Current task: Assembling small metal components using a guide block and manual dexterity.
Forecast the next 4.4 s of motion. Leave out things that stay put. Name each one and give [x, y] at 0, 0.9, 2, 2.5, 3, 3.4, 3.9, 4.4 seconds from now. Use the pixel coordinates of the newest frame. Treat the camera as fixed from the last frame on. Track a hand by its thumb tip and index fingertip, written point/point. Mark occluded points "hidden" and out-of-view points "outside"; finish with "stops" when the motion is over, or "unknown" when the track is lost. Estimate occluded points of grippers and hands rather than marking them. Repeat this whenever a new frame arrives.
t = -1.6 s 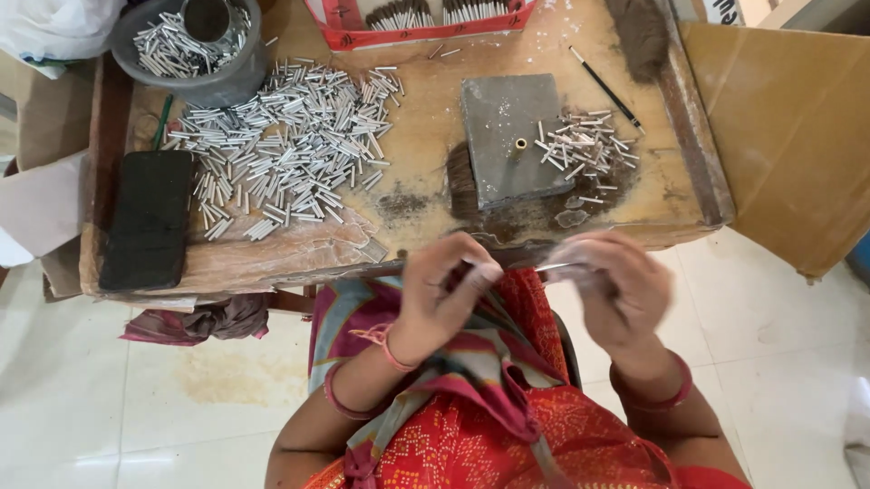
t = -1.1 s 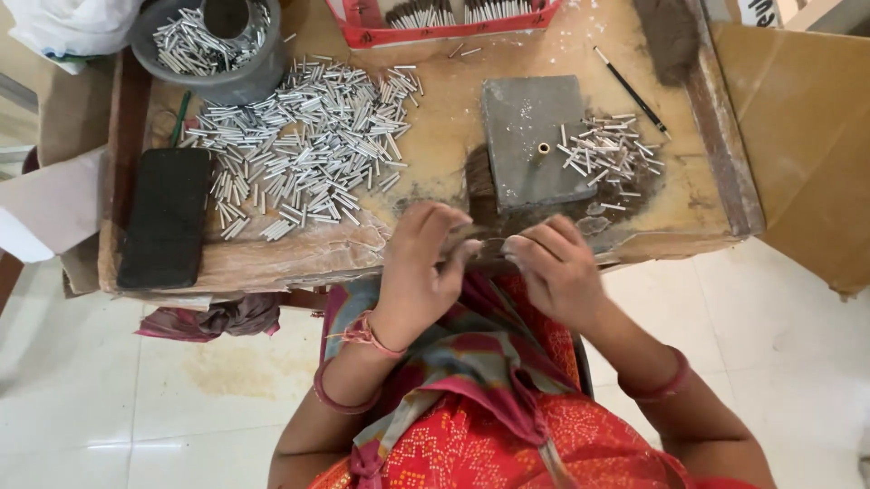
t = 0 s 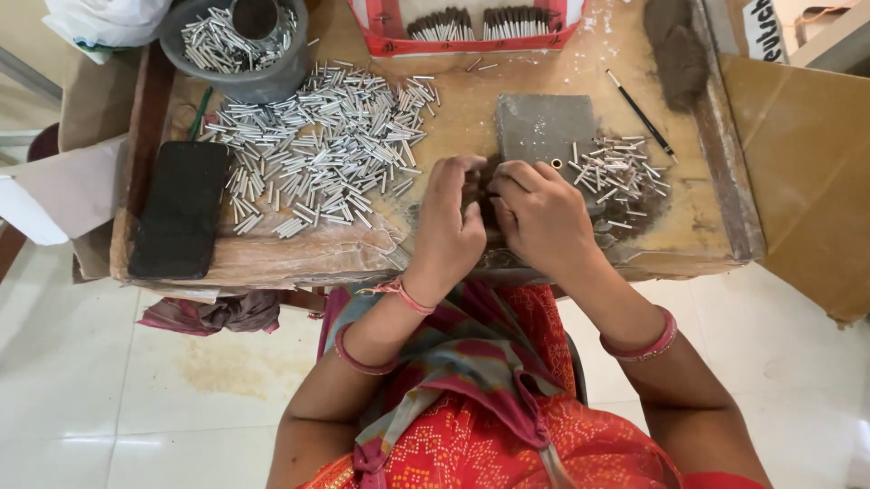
tuft of brown bristles: [487, 190] [525, 233] [561, 255] [552, 254] [540, 282] [539, 291] [555, 287] [557, 298]
left hand: [468, 205]/[478, 161] [510, 240]/[515, 202] [410, 202]/[409, 173] [467, 221]/[466, 210] [535, 276]/[544, 263] [532, 288]/[542, 270] [534, 292]/[529, 283] [535, 297]/[523, 291]
right hand: [502, 201]/[496, 185] [544, 225]/[539, 220] [536, 242]/[539, 233] [534, 243]/[538, 232] [558, 267]/[547, 268] [563, 295]/[547, 272] [572, 301]/[572, 292] [568, 299]/[568, 292]

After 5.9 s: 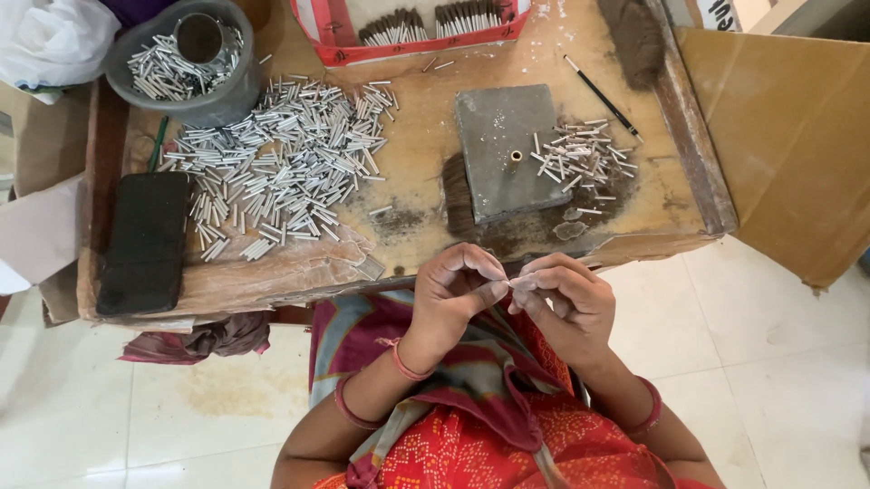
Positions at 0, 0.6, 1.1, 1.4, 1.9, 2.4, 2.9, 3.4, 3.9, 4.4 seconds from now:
small silver metal tube: [511, 283] [509, 286] [517, 283] [519, 286] [533, 287] [550, 287] [552, 292] [550, 294] [551, 296] [566, 294]
left hand: [504, 288]/[493, 279] [507, 288]/[495, 279] [512, 290]/[499, 280] [513, 291]/[502, 284] [521, 294]/[511, 287] [528, 296]/[521, 287] [532, 299]/[526, 284] [532, 301]/[527, 286] [533, 302]/[528, 294] [543, 304]/[538, 296]
right hand: [521, 289]/[521, 284] [521, 293]/[521, 286] [520, 295]/[522, 288] [521, 299]/[522, 292] [524, 301]/[530, 295] [528, 304]/[535, 296] [538, 307]/[546, 300] [541, 308]/[547, 306] [542, 309]/[547, 306] [551, 309]/[554, 302]

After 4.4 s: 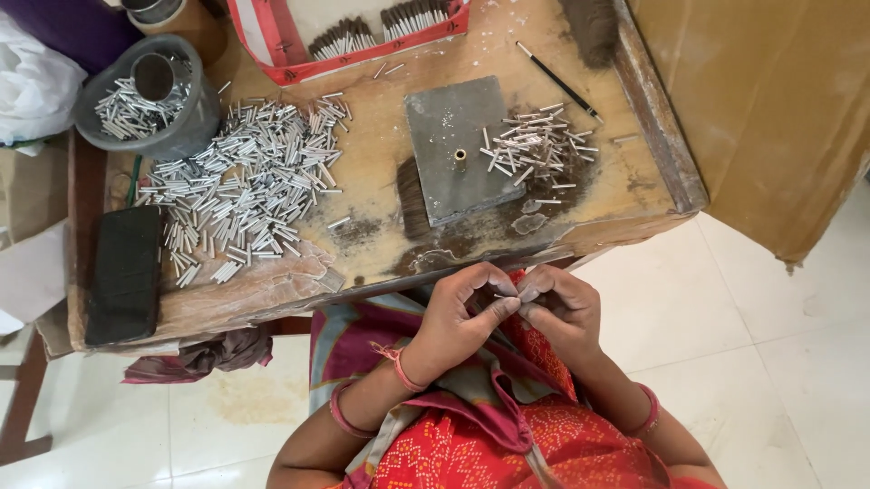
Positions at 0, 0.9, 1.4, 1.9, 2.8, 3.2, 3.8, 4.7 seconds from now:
small brass cylinder: [459, 156] [459, 156] [459, 156] [459, 156] [459, 156] [459, 156] [470, 160] [466, 178]
small silver metal tube: [518, 297] [534, 290] [509, 288] [449, 265] [338, 222] stops
left hand: [516, 304]/[510, 297] [521, 296]/[515, 285] [506, 289]/[499, 295] [414, 252]/[413, 248] [467, 311]/[475, 297] [478, 292]/[472, 291] [479, 166]/[473, 153] [471, 192]/[463, 176]
right hand: [530, 307]/[530, 300] [534, 303]/[540, 298] [521, 298]/[524, 291] [519, 290]/[518, 281] [500, 300]/[491, 295] [479, 301]/[480, 292] [523, 214]/[522, 209] [476, 192]/[465, 144]

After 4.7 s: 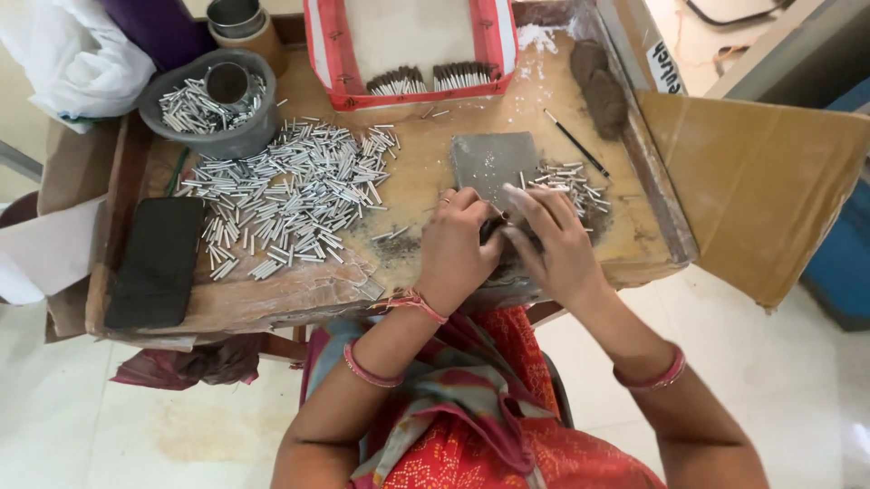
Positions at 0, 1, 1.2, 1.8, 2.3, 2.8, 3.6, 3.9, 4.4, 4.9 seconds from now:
small silver metal tube: [398, 232] [398, 232] [398, 232] hidden hidden hidden [525, 302] stops
left hand: [501, 231]/[496, 217] [515, 265]/[510, 260] [507, 292]/[503, 288] [399, 244]/[404, 231] [503, 291]/[510, 276] [507, 321]/[516, 298] [513, 310]/[503, 305] [511, 310]/[502, 304] [510, 308]/[506, 309] [517, 312]/[510, 311]
right hand: [509, 231]/[508, 189] [534, 257]/[532, 256] [520, 302]/[525, 280] [499, 297]/[503, 291] [533, 279]/[524, 279] [534, 313]/[522, 297] [531, 309]/[533, 308] [531, 307]/[531, 301] [532, 311]/[531, 300] [531, 312]/[538, 306]

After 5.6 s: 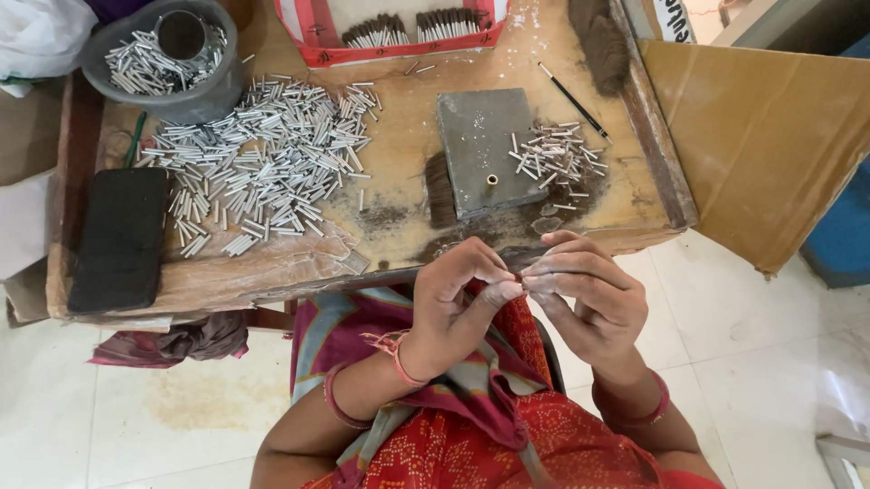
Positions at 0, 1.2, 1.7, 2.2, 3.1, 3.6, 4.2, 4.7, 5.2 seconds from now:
small silver metal tube: [362, 200] [362, 200] [362, 200] [362, 200] [362, 200] hidden hidden hidden [493, 248]
tuft of brown bristles: hidden hidden [435, 193] [438, 198] [471, 242] [503, 249] [483, 240] [486, 260] hidden
left hand: [519, 289]/[508, 286] [435, 165]/[437, 141] [423, 185]/[417, 176] [428, 201]/[427, 190] [460, 237]/[456, 240] [365, 211]/[360, 194] [462, 239]/[474, 225] [479, 262]/[481, 239] [485, 258]/[482, 251]
right hand: [523, 294]/[533, 287] [493, 171]/[488, 153] [443, 196]/[442, 185] [443, 196]/[442, 184] [467, 247]/[471, 231] [478, 244]/[481, 238] [505, 228]/[498, 225] [503, 247]/[494, 240] [525, 258]/[521, 248]

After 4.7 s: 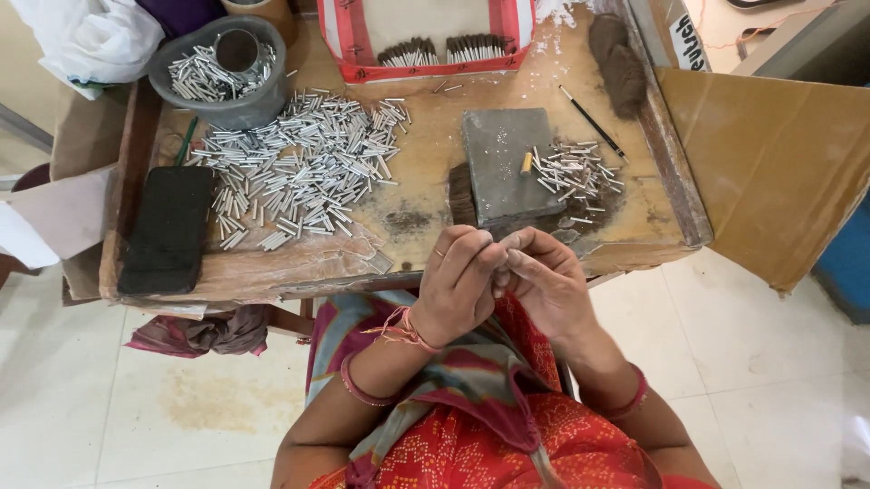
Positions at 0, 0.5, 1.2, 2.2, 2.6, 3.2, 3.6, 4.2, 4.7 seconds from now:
small silver metal tube: hidden [511, 255] [512, 259] [520, 262] [524, 273] [524, 276] [521, 279] hidden hidden
left hand: [498, 264]/[502, 241] [503, 261]/[502, 253] [504, 265]/[497, 262] [513, 264]/[507, 264] [515, 271]/[509, 275] [519, 275]/[506, 281] [519, 281]/[502, 279] [502, 261]/[491, 264] [478, 254]/[462, 182]
right hand: [521, 253]/[511, 247] [541, 264]/[537, 254] [522, 259]/[526, 255] [534, 265]/[533, 257] [528, 275]/[538, 269] [539, 272]/[544, 269] [533, 282]/[538, 272] [507, 269]/[509, 254] [568, 175]/[566, 178]

